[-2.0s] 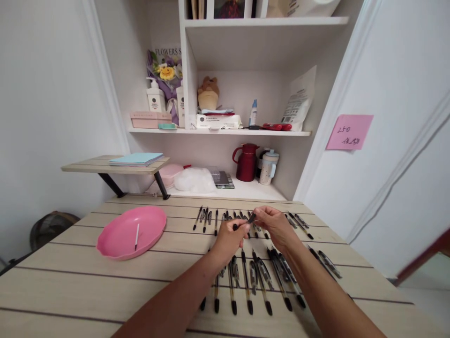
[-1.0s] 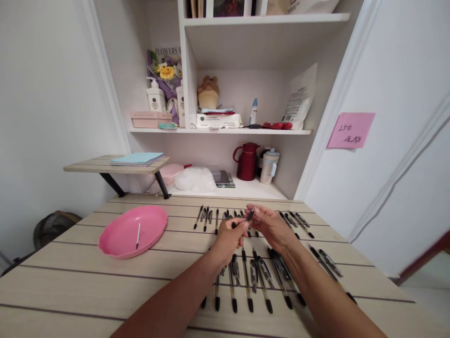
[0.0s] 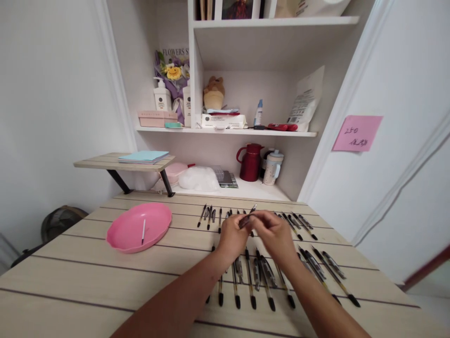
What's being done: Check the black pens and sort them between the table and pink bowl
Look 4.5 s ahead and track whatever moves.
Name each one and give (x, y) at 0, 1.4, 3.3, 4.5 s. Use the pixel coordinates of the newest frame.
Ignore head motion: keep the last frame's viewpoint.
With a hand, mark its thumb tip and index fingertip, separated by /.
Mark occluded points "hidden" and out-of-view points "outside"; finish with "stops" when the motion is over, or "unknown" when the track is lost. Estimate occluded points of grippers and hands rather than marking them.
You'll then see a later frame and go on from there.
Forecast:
black pen: (245, 219) (257, 221) hidden (145, 230)
clear pen cap with black clip: (315, 264) (265, 214) hidden hidden
left hand: (250, 228)/(254, 226) (255, 232)/(263, 228) (162, 221)/(158, 221) (229, 246)/(232, 245)
right hand: (254, 218)/(252, 218) (273, 209)/(271, 210) (339, 248)/(336, 254) (343, 268)/(340, 270)

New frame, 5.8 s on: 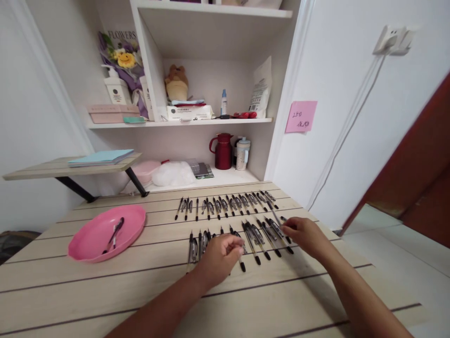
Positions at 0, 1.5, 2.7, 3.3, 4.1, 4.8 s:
black pen: (283, 231) (228, 232) (229, 237) (230, 237) (228, 239) (224, 243)
clear pen cap with black clip: (287, 224) (287, 224) (287, 224) (287, 224) (287, 224) (271, 214)
left hand: (244, 250)/(247, 244) (224, 240)/(230, 246) (226, 243)/(233, 250) (227, 244)/(232, 251) (224, 240)/(230, 250) (226, 245)/(230, 247)
right hand: (281, 229)/(283, 235) (234, 215)/(231, 210) (235, 223)/(236, 222) (236, 223)/(236, 223) (243, 217)/(236, 215) (275, 213)/(278, 213)

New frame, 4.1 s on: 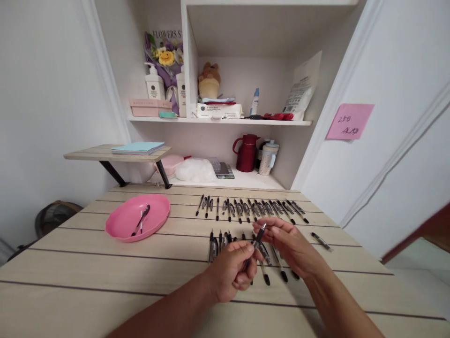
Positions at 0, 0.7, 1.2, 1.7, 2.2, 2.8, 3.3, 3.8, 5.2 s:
black pen: (255, 245) (251, 248) (254, 244) (254, 243) (255, 241) (251, 241) (155, 198) hidden (144, 222)
black pen: hidden (310, 254) (310, 254) (310, 254) (310, 254) (310, 254) (310, 254) (310, 254) (306, 246)
clear pen cap with black clip: (321, 241) (301, 224) (292, 216) (277, 214) (263, 228) hidden hidden hidden hidden
left hand: (253, 245)/(258, 257) (253, 250)/(257, 254) (255, 250)/(263, 251) (254, 249)/(262, 253) (254, 249)/(261, 251) (249, 248)/(257, 243) (156, 203)/(156, 202) (177, 200)/(179, 195) (245, 250)/(251, 251)
right hand: (275, 225)/(266, 221) (307, 226)/(309, 227) (292, 214)/(290, 207) (282, 213)/(282, 204) (265, 230)/(260, 217) (264, 230)/(259, 217) (310, 218)/(308, 217) (309, 238)/(313, 245) (318, 258)/(328, 267)

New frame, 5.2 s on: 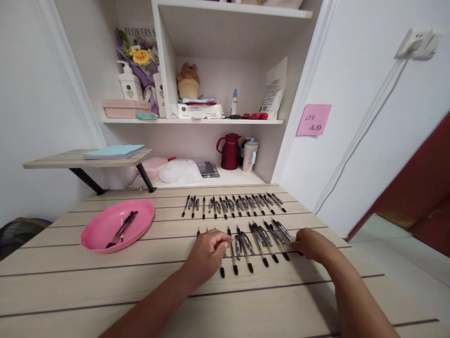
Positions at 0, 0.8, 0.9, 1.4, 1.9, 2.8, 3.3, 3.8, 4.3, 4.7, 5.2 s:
black pen: (284, 234) (224, 251) (224, 250) (235, 249) (244, 255) stops
left hand: (228, 245)/(235, 246) (226, 238)/(228, 247) (228, 239)/(230, 249) (240, 251)/(244, 261) (248, 261)/(252, 272) stops
right hand: (295, 244)/(303, 250) (290, 231)/(293, 226) (289, 234)/(291, 227) (298, 245)/(296, 240) (276, 228)/(274, 225) (258, 233)/(257, 223) (260, 232)/(252, 223) (255, 236)/(252, 235) (256, 236)/(250, 232) (255, 237)/(250, 234) (254, 237)/(255, 239)

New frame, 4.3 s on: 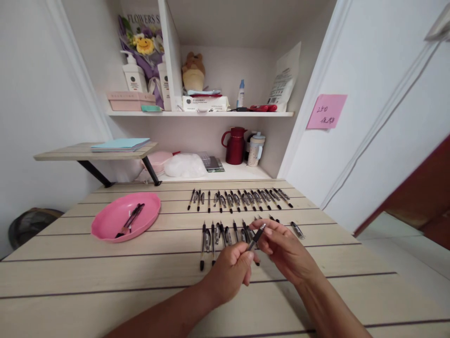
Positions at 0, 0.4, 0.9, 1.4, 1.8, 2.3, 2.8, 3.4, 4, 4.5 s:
black pen: (252, 243) (252, 243) (252, 245) (251, 243) (252, 243) (248, 240) (247, 239) (243, 239) (207, 205) hidden
clear pen cap with black clip: (297, 229) (297, 229) (297, 229) (297, 229) (297, 229) (282, 218) (271, 209) (250, 225) hidden hidden
left hand: (253, 254)/(258, 265) (252, 253)/(259, 264) (254, 254)/(259, 266) (253, 251)/(257, 265) (252, 252)/(258, 263) (249, 249)/(253, 260) (248, 249)/(254, 259) (246, 246)/(252, 257) (201, 211)/(204, 215) unknown
right hand: (263, 230)/(257, 225) (262, 230)/(257, 227) (261, 230)/(263, 232) (260, 230)/(260, 231) (260, 230)/(256, 227) (294, 223)/(297, 223) (271, 208)/(272, 207) (251, 225)/(250, 222) (273, 206)/(269, 205) (284, 222)/(288, 228)

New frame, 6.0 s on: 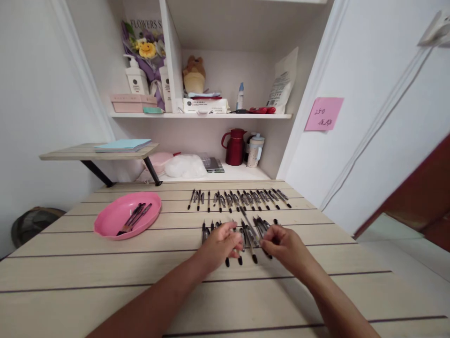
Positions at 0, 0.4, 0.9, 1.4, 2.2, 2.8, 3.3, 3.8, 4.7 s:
black pen: (255, 233) (234, 235) (237, 237) stops
left hand: (240, 236)/(241, 231) (237, 237)/(238, 249) (238, 241)/(242, 255) stops
right hand: (262, 243)/(268, 248) (249, 216)/(250, 217) (249, 213)/(250, 208) (248, 218)/(248, 210) (248, 218)/(245, 211) (246, 223)/(245, 222) stops

